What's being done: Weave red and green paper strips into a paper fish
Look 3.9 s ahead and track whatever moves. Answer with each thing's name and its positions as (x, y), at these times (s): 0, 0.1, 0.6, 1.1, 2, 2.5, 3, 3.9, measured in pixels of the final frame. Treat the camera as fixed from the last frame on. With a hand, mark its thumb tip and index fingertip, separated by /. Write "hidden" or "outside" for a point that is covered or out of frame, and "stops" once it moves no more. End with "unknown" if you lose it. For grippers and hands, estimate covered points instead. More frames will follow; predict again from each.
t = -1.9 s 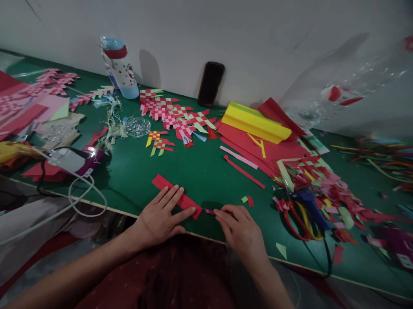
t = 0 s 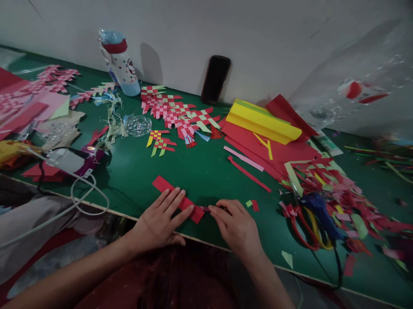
small purple craft knife: (208, 209) (208, 209) (207, 207) (202, 204) (199, 206) (196, 203) (193, 200) (189, 195)
left hand: (186, 245)/(194, 206) (186, 244)/(194, 206) (187, 245)/(187, 201) unknown
right hand: (216, 211)/(208, 208) (216, 211)/(208, 208) (212, 208)/(204, 205) (207, 205)/(201, 203) (206, 209)/(198, 204) (202, 205)/(196, 202) (200, 202)/(194, 200) (194, 196)/(190, 193)

